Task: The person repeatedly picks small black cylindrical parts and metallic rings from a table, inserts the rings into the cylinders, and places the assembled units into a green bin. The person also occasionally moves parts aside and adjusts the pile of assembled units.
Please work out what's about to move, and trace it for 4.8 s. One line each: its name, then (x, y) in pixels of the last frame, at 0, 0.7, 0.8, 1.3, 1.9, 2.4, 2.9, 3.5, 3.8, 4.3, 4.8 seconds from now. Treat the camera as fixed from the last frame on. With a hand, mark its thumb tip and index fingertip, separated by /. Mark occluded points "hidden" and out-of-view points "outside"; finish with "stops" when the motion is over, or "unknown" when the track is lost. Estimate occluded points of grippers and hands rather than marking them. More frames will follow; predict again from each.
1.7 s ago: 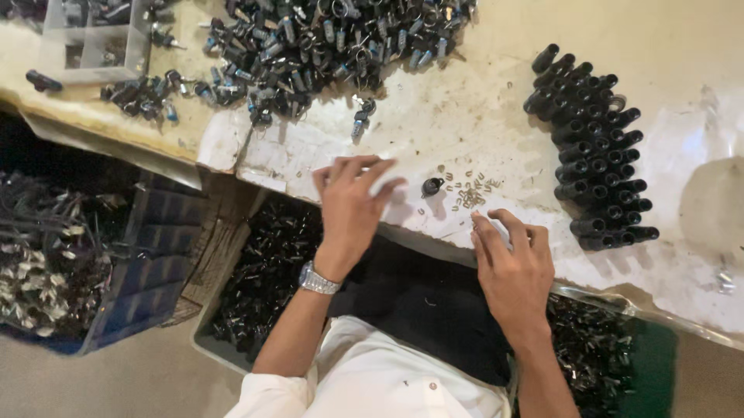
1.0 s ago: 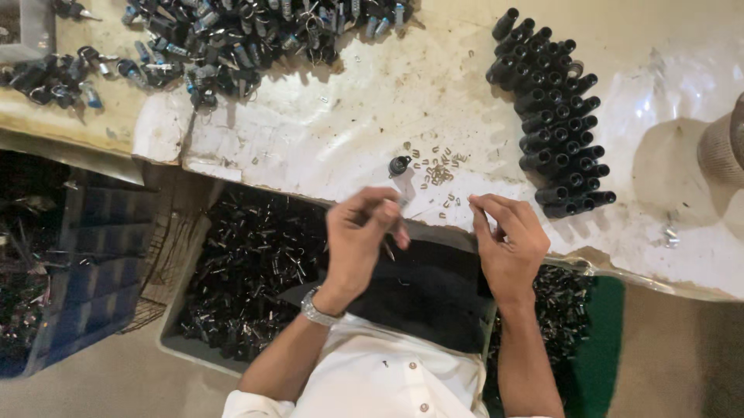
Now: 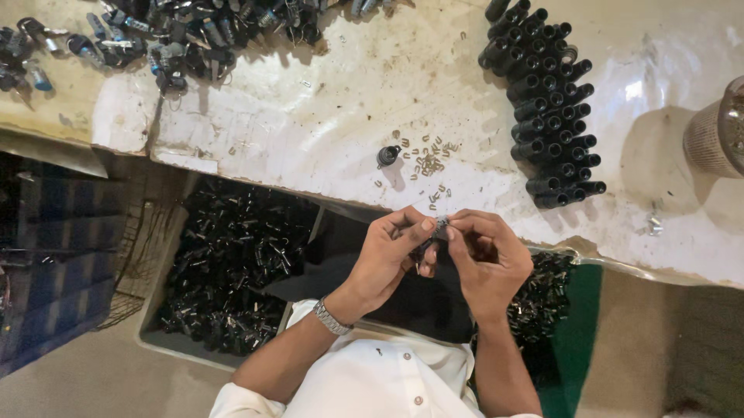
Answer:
blue-grey lock cylinder with keys: (436, 233) (472, 246) (463, 245) (425, 250) hidden hidden hidden hidden hidden hidden hidden
black cylindrical lock housing: (388, 154) (393, 160) (395, 186) (410, 246) hidden hidden hidden hidden hidden hidden hidden
blue-grey lock cylinder with keys: hidden hidden hidden hidden hidden (267, 27) (424, 220) (430, 229) (447, 247) (537, 257) (477, 242)
black cylindrical lock housing: hidden hidden hidden hidden hidden hidden hidden hidden hidden (477, 39) (441, 227)
left hand: (429, 224)/(434, 233) (397, 168)/(389, 140) (406, 185)/(389, 175) (407, 244)/(421, 220) (257, 240)/(281, 227) (277, 22)/outside (412, 208)/(427, 210) (424, 230)/(416, 230) (441, 235)/(438, 229) (507, 60)/(506, 22) (434, 220)/(453, 207)
right hand: (451, 231)/(459, 227) (481, 235)/(468, 229) (473, 233)/(458, 230) (434, 264)/(438, 249) (399, 221)/(415, 184) (478, 227)/(483, 220) (439, 225)/(450, 216) (441, 240)/(450, 230) (459, 250)/(453, 239) (538, 266)/(533, 232) (501, 252)/(487, 244)

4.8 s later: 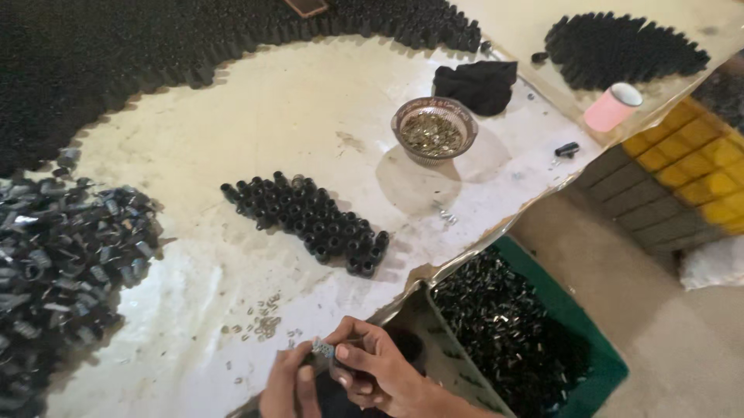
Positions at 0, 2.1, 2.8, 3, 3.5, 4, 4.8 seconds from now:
blue-grey lock cylinder with keys: hidden (296, 360) (247, 411) (243, 390) outside (223, 405) (297, 338)
left hand: (300, 360)/(305, 337) (298, 384)/(303, 368) (251, 414)/(230, 395) (244, 384)/(232, 371) outside (203, 417)/(221, 398) (289, 344)/(300, 336)

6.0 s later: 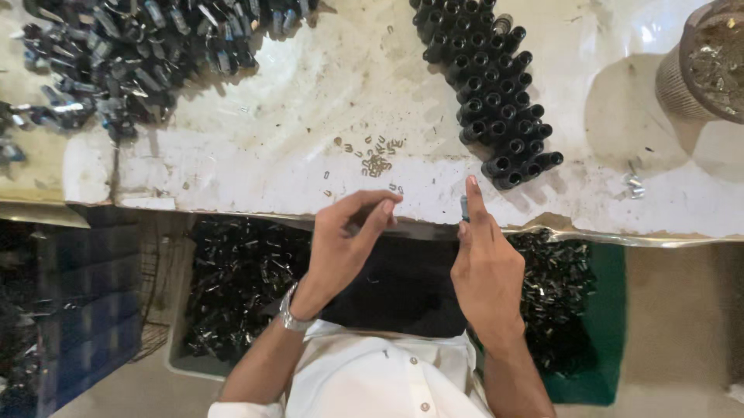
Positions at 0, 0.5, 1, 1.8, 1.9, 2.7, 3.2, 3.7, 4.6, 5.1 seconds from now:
blue-grey lock cylinder with keys: (465, 210) (460, 241) (465, 243) (347, 219) (357, 217) (372, 226) (374, 228) (372, 226) (383, 234) (331, 227)
left hand: (389, 204)/(396, 197) (387, 240)/(394, 229) (390, 234)/(395, 222) (335, 223)/(355, 201) (348, 227)/(357, 199) (370, 239)/(372, 211) (374, 240)/(375, 210) (377, 237)/(363, 218) (374, 248)/(366, 244) (335, 237)/(322, 218)
right hand: (467, 226)/(478, 185) (445, 244)/(458, 240) (452, 237)/(465, 235) (424, 218)/(429, 190) (433, 215)/(435, 193) (437, 205)/(438, 199) (443, 198)/(449, 200) (424, 212)/(416, 195) (402, 238)/(415, 231) unknown

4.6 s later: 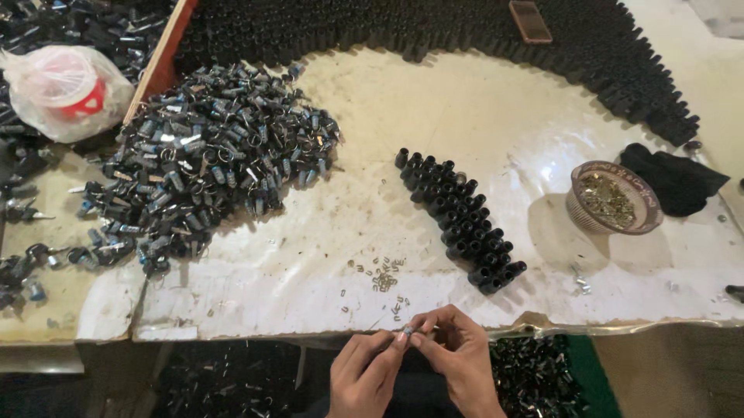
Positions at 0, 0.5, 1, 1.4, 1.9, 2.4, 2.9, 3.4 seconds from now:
blue-grey lock cylinder with keys: (406, 333) (360, 331) (368, 331) (365, 333) (360, 329) (385, 337) (402, 340) (408, 339)
left hand: (402, 345)/(399, 338) (363, 341)/(353, 323) (371, 344)/(362, 328) (369, 344)/(357, 331) (366, 341)/(354, 322) (388, 348)/(377, 329) (404, 352)/(400, 333) (404, 352)/(404, 344)

